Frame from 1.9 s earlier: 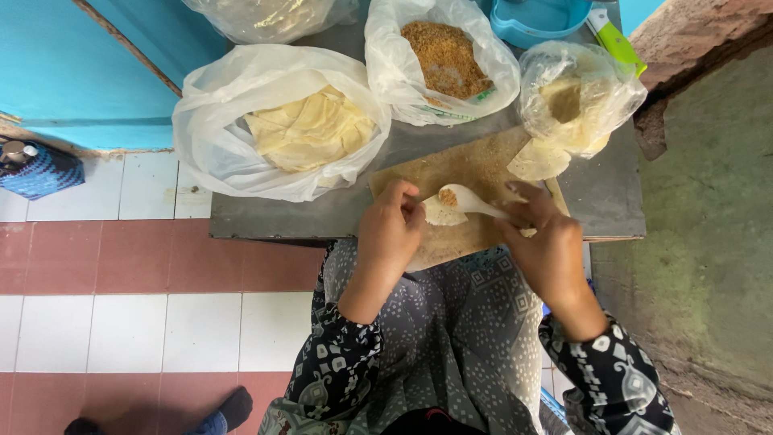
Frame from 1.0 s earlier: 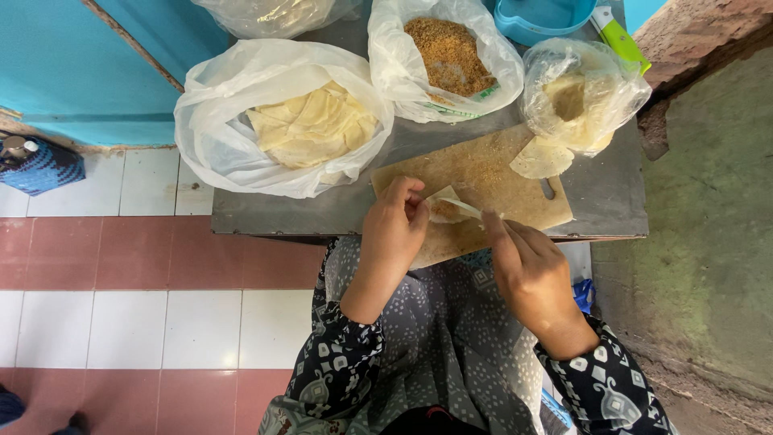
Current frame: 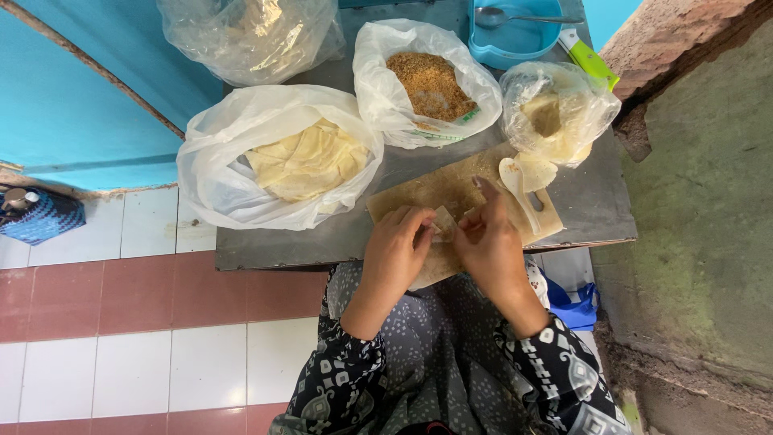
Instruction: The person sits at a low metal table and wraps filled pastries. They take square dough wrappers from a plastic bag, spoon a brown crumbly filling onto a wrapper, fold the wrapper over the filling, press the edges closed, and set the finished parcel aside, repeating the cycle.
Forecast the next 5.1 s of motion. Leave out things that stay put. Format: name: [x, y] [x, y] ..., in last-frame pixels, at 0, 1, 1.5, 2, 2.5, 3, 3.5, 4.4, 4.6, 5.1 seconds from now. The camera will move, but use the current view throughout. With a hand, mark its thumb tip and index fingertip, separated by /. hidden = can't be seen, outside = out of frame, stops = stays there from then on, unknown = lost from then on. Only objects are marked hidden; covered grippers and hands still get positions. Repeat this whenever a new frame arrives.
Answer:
pale dough wrapper: [442, 225] [442, 224] [441, 223] [441, 220] [441, 221] [441, 215] [439, 215] [441, 210] [437, 206] [436, 186]
left hand: [431, 228]/[431, 213] [434, 229]/[432, 221] [432, 237]/[434, 226] [433, 237]/[434, 229] [436, 222]/[428, 216] [431, 223]/[426, 219] [424, 228]/[423, 223] [433, 244]/[427, 208] [413, 232]/[404, 183] [245, 217]/[215, 175]
right hand: [459, 228]/[479, 180] [456, 221]/[469, 172] [454, 242]/[442, 202] [448, 229]/[476, 179] [445, 228]/[459, 180] [446, 226]/[457, 184] [447, 228]/[449, 197] [457, 231]/[457, 191] [458, 224]/[461, 180] [440, 185]/[439, 138]

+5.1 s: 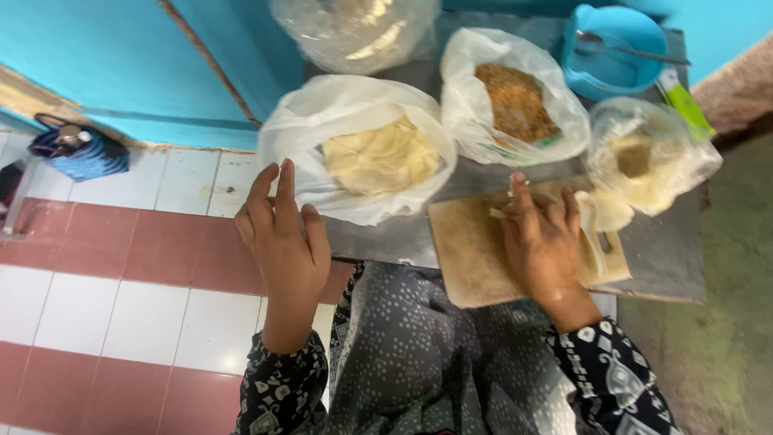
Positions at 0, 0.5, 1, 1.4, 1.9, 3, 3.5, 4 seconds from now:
pale dough wrapper: hidden hidden [363, 147] [429, 144] [484, 230] [500, 259] [495, 263] [517, 273]
left hand: [312, 210]/[294, 165] [344, 161]/[340, 147] [364, 162]/[356, 137] [374, 154]/[377, 153] [474, 221]/[479, 204] [478, 258]/[468, 245] [464, 261]/[456, 259] [501, 274]/[498, 238]
right hand: [503, 212]/[519, 167] [376, 25]/outside [374, 140]/[389, 67] [453, 127]/[475, 82] [506, 200]/[523, 142] [548, 251]/[566, 219] [529, 283]/[544, 257] [533, 262]/[544, 229]

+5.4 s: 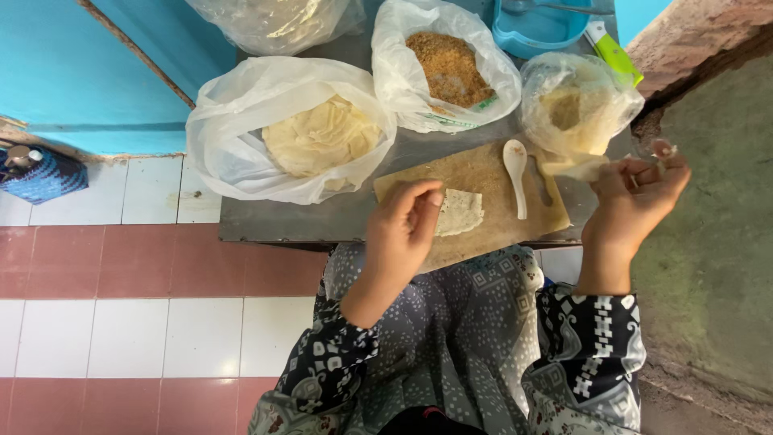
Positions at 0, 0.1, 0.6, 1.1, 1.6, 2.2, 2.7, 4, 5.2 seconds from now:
rounded dough wrapper piece: [577, 168] [588, 164] [418, 219] [364, 218] [498, 201] [459, 231] [439, 221] [449, 241] [453, 220]
left hand: [439, 195]/[438, 182] [472, 201]/[469, 184] [399, 188]/[414, 197] [341, 197]/[358, 200] [449, 207]/[453, 174] [450, 226]/[455, 214] [414, 216]/[410, 209] [439, 238]/[433, 232] [443, 263]/[439, 233]
right hand: [605, 166]/[651, 143] [615, 171]/[659, 150] [454, 230]/[468, 188] [448, 148]/[455, 116] [514, 202]/[538, 158] [477, 217]/[473, 180] [470, 205]/[476, 170] [467, 238]/[460, 203] [580, 145]/[566, 115]

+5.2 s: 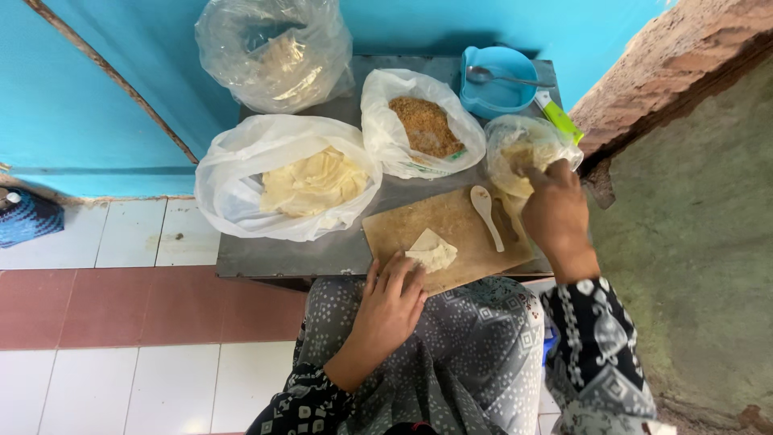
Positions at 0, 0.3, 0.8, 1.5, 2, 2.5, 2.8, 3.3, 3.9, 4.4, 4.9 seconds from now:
white plastic spoon: [487, 216] [487, 216] [487, 216] [487, 216] [487, 216] [479, 191] [447, 139] [453, 140] [458, 256] [451, 260] [510, 209]
left hand: [426, 296]/[421, 268] [428, 295]/[423, 265] [427, 295]/[423, 265] [427, 295]/[424, 265] [428, 298]/[425, 269] [427, 302]/[425, 272] [428, 299]/[426, 270] [427, 301]/[425, 271] [426, 301]/[423, 271] [402, 267]/[395, 254] [403, 252]/[396, 253]
right hand: [536, 191]/[524, 167] [535, 173]/[512, 160] [531, 183]/[513, 170] [459, 252]/[432, 227] [484, 238]/[466, 203] [492, 204]/[507, 173] [459, 147]/[458, 114] [469, 150]/[482, 117] [481, 271]/[489, 243] [481, 297]/[468, 271] [526, 224]/[550, 195]

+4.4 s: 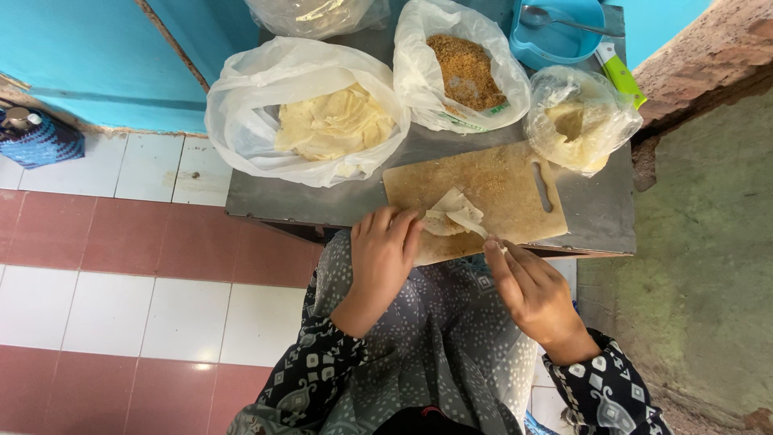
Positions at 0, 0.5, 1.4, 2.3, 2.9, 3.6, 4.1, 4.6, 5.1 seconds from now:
white plastic spoon: [475, 226] [548, 179] stops
left hand: [418, 228]/[413, 214] [421, 213]/[414, 213] [439, 216]/[441, 192] [436, 231]/[436, 219] [444, 221]/[435, 218] [437, 226]/[433, 219] [436, 229]/[443, 218] [445, 220]/[440, 215] [427, 232]/[438, 213]
right hand: [501, 269]/[491, 240] [562, 197]/[597, 166] [461, 213]/[481, 156] [468, 232]/[458, 209] [463, 224]/[492, 188] [461, 236]/[457, 214] [462, 226]/[460, 199] [457, 224]/[464, 196] [454, 228]/[455, 201]

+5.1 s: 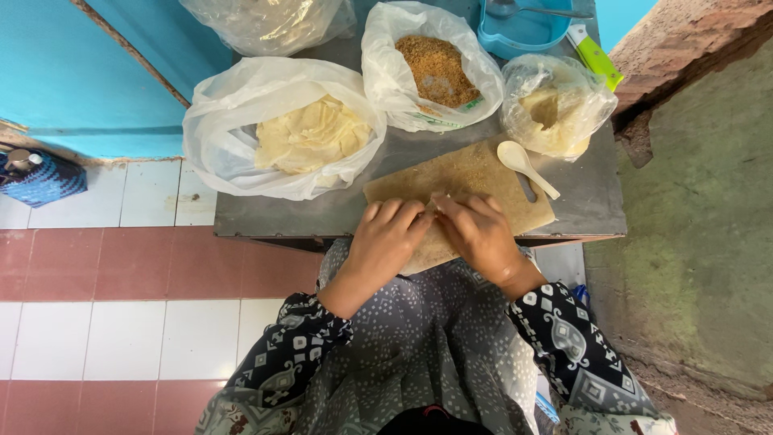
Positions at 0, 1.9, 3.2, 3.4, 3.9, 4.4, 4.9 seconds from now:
pale dough wrapper: hidden hidden [412, 197] [438, 201] [440, 210] [451, 207] [445, 227]
left hand: [416, 230]/[425, 211] [276, 140]/[270, 113] [400, 170]/[427, 165] [427, 205]/[430, 173] [431, 207]/[435, 194] [441, 202]/[437, 176] [440, 238]/[439, 211]
right hand: [443, 223]/[439, 196] outside [429, 184]/[461, 111] [458, 181]/[487, 123] [458, 185]/[467, 132] [458, 210]/[468, 164] [456, 228]/[449, 186]

